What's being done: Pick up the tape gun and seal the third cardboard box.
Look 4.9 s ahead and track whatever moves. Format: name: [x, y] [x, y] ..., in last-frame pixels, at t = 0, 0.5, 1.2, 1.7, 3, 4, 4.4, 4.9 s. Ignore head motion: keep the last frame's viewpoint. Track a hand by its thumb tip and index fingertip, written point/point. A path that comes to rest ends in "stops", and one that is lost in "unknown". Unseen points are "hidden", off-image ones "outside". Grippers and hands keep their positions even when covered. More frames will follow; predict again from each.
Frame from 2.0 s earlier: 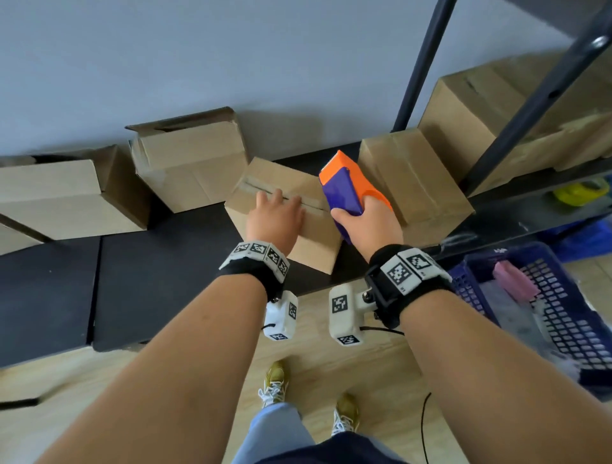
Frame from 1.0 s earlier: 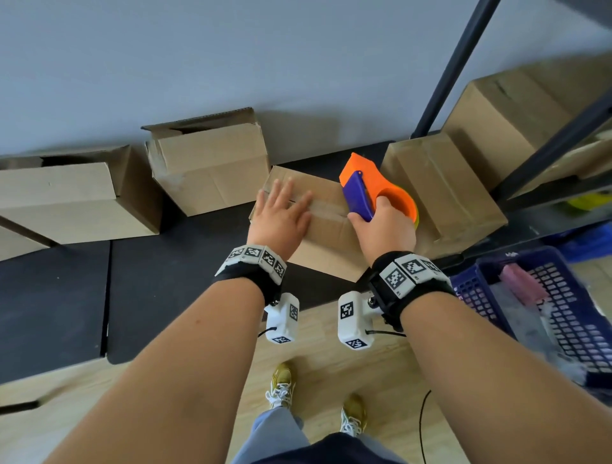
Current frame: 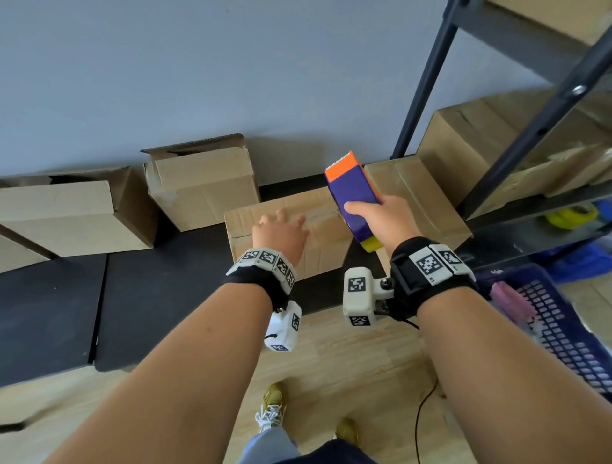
orange and purple tape gun: [352, 197] [355, 210] [340, 210] [359, 227] [368, 252] [368, 253] [368, 256] [367, 259]
left hand: [301, 237]/[302, 219] [316, 164]/[323, 187] [305, 157]/[301, 168] [294, 153]/[293, 151] [330, 176]/[321, 185] [324, 179]/[319, 186] [334, 191]/[337, 196] [338, 203]/[340, 188]
right hand: [344, 204]/[349, 204] [353, 209]/[351, 215] [338, 197]/[343, 214] [357, 214]/[362, 228] [365, 235]/[367, 260] [371, 236]/[369, 261] [367, 236]/[370, 260] [369, 243]/[371, 262]

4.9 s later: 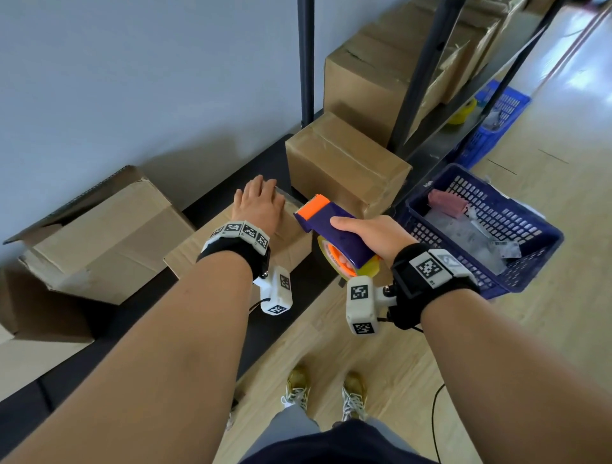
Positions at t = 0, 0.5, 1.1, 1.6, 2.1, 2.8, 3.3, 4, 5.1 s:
orange and purple tape gun: [338, 236] [360, 258] [344, 253] [347, 267] [348, 242] [334, 226] [345, 208] [358, 195] [366, 201]
small closed cardboard box: [251, 246] [251, 246] [251, 246] [251, 246] [270, 258] [277, 259] [290, 256] [296, 254] [301, 259]
left hand: [279, 193]/[272, 176] [279, 194]/[273, 176] [309, 210]/[273, 176] [308, 208]/[273, 175] [263, 194]/[259, 189] [256, 203]/[243, 213] [283, 193]/[297, 184] [301, 195]/[310, 187] [303, 193]/[308, 191]
right hand: [333, 221]/[341, 237] [355, 244]/[359, 264] [339, 239]/[348, 255] [338, 250]/[353, 264] [336, 222]/[354, 236] [316, 209]/[336, 227] [342, 188]/[351, 207] [354, 178]/[362, 193] [363, 181]/[369, 198]

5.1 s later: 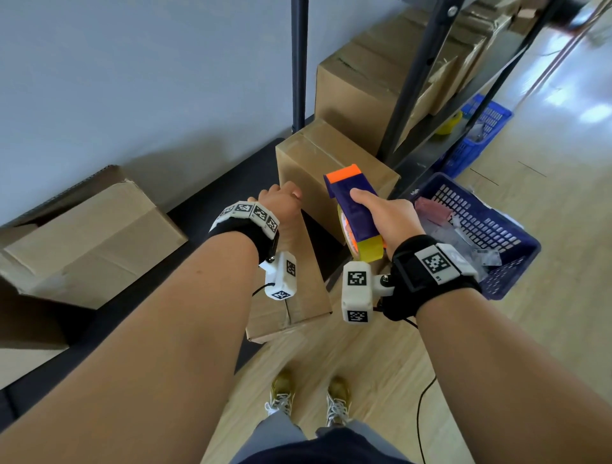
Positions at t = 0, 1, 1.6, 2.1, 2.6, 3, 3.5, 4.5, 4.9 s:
orange and purple tape gun: [355, 210] [342, 211] [317, 205] [313, 190] [310, 207] [315, 218] [323, 226] [341, 241] [359, 263]
small closed cardboard box: [289, 268] [285, 266] [272, 264] [264, 245] [255, 259] [266, 271] stops
left hand: [292, 199]/[297, 197] [290, 198]/[288, 190] [237, 222]/[222, 230] [270, 235]/[259, 206] [264, 246]/[227, 243] [231, 200]/[249, 218] [267, 200]/[278, 201] [244, 152]/[244, 157] [274, 178]/[269, 178]
right hand: [353, 191]/[358, 208] [340, 193]/[344, 210] [308, 189]/[312, 210] [299, 172]/[309, 195] [298, 196]/[304, 213] [312, 208]/[312, 222] [322, 213]/[322, 224] [335, 225]/[340, 249] [350, 243]/[358, 271]

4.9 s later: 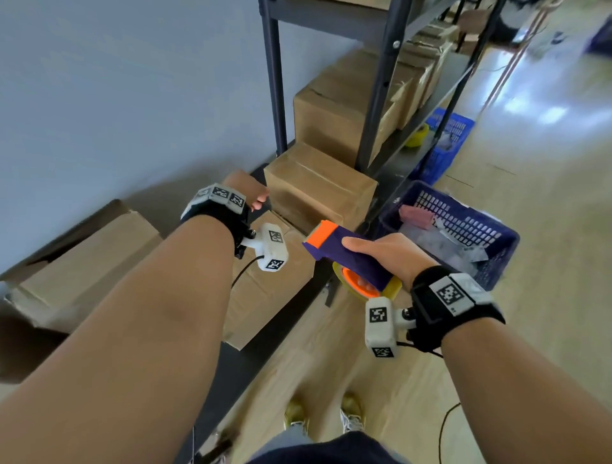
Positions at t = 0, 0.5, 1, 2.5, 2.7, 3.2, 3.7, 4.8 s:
orange and purple tape gun: [350, 257] [340, 262] [339, 261] [336, 267] [342, 278] [346, 286] [340, 276] [360, 269]
left hand: [266, 195]/[261, 195] [264, 204]/[261, 211] [267, 203]/[264, 210] [291, 223]/[276, 205] [290, 223]/[274, 206] [291, 225]/[273, 206] [290, 224]/[272, 206] [314, 233]/[273, 208]
right hand: [340, 240]/[351, 266] [332, 247]/[343, 271] [331, 245]/[342, 268] [329, 253]/[334, 276] [337, 264]/[341, 285] [341, 273]/[347, 292] [332, 259]/[338, 275] [359, 253]/[366, 273]

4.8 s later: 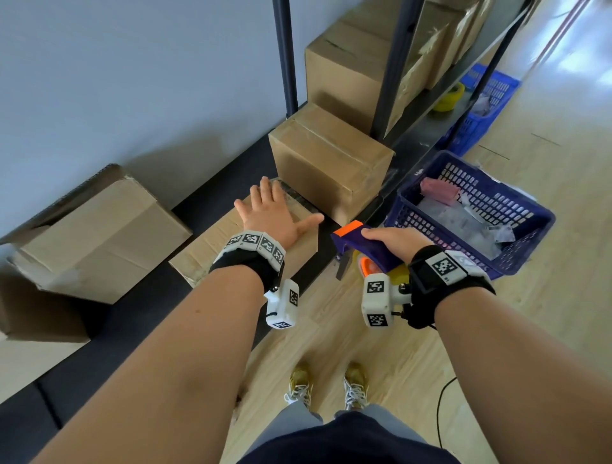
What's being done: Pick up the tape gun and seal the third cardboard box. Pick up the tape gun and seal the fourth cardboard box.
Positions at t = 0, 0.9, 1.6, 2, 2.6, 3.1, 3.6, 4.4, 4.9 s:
orange and purple tape gun: [365, 250] [300, 148] [327, 131] [335, 137] stops
small closed cardboard box: [249, 239] [237, 251] [257, 217] [248, 220] [240, 219] [240, 218] [246, 224] [254, 239] [258, 241]
left hand: [317, 209]/[275, 180] [236, 198]/[223, 200] [248, 183]/[231, 185] [231, 187]/[238, 179] [236, 195]/[242, 181] [259, 193]/[243, 190] [257, 193]/[226, 193] [236, 207]/[230, 226] [257, 237]/[219, 210]
right hand: [365, 232]/[371, 255] [295, 166]/[311, 167] [316, 156]/[332, 140] [280, 161]/[274, 161] [284, 186]/[279, 176] [283, 185]/[282, 185] [283, 181]/[289, 188] [273, 227]/[285, 226] [273, 234]/[293, 238]

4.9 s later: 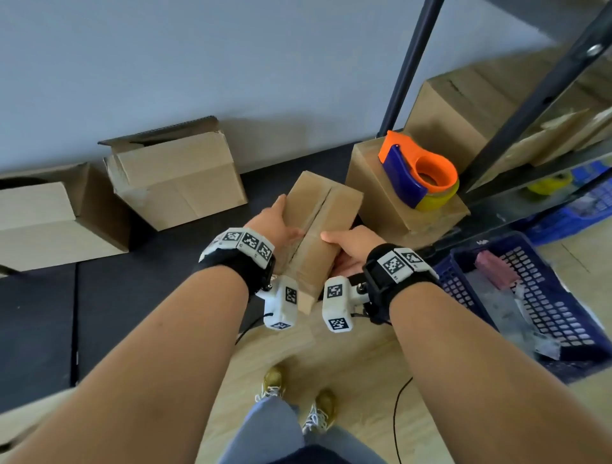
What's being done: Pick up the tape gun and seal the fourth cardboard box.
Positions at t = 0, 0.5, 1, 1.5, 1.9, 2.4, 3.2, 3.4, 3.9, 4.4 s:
orange and purple tape gun: [419, 172] [419, 172] [419, 172] [419, 172] [419, 172] [419, 172] [416, 161] [416, 160] [414, 158] [418, 168]
small closed cardboard box: [311, 234] [290, 228] [287, 231] [282, 229] [280, 223] [287, 199] [319, 144] [330, 137] [344, 128] [343, 130]
left hand: [303, 231]/[281, 192] [275, 208]/[286, 179] [271, 236]/[276, 214] [262, 232]/[235, 206] [257, 228]/[229, 207] [295, 219]/[248, 209] [296, 173]/[296, 159] [294, 161]/[303, 150] [308, 156]/[317, 137] [248, 165]/[257, 139]
right hand: [318, 235]/[334, 247] [325, 224]/[342, 199] [313, 238]/[296, 220] [316, 224]/[323, 204] [320, 223]/[351, 214] [357, 189]/[356, 174] [401, 174]/[417, 159] [401, 173]/[416, 165] [397, 168]/[414, 160] [355, 163]/[356, 143]

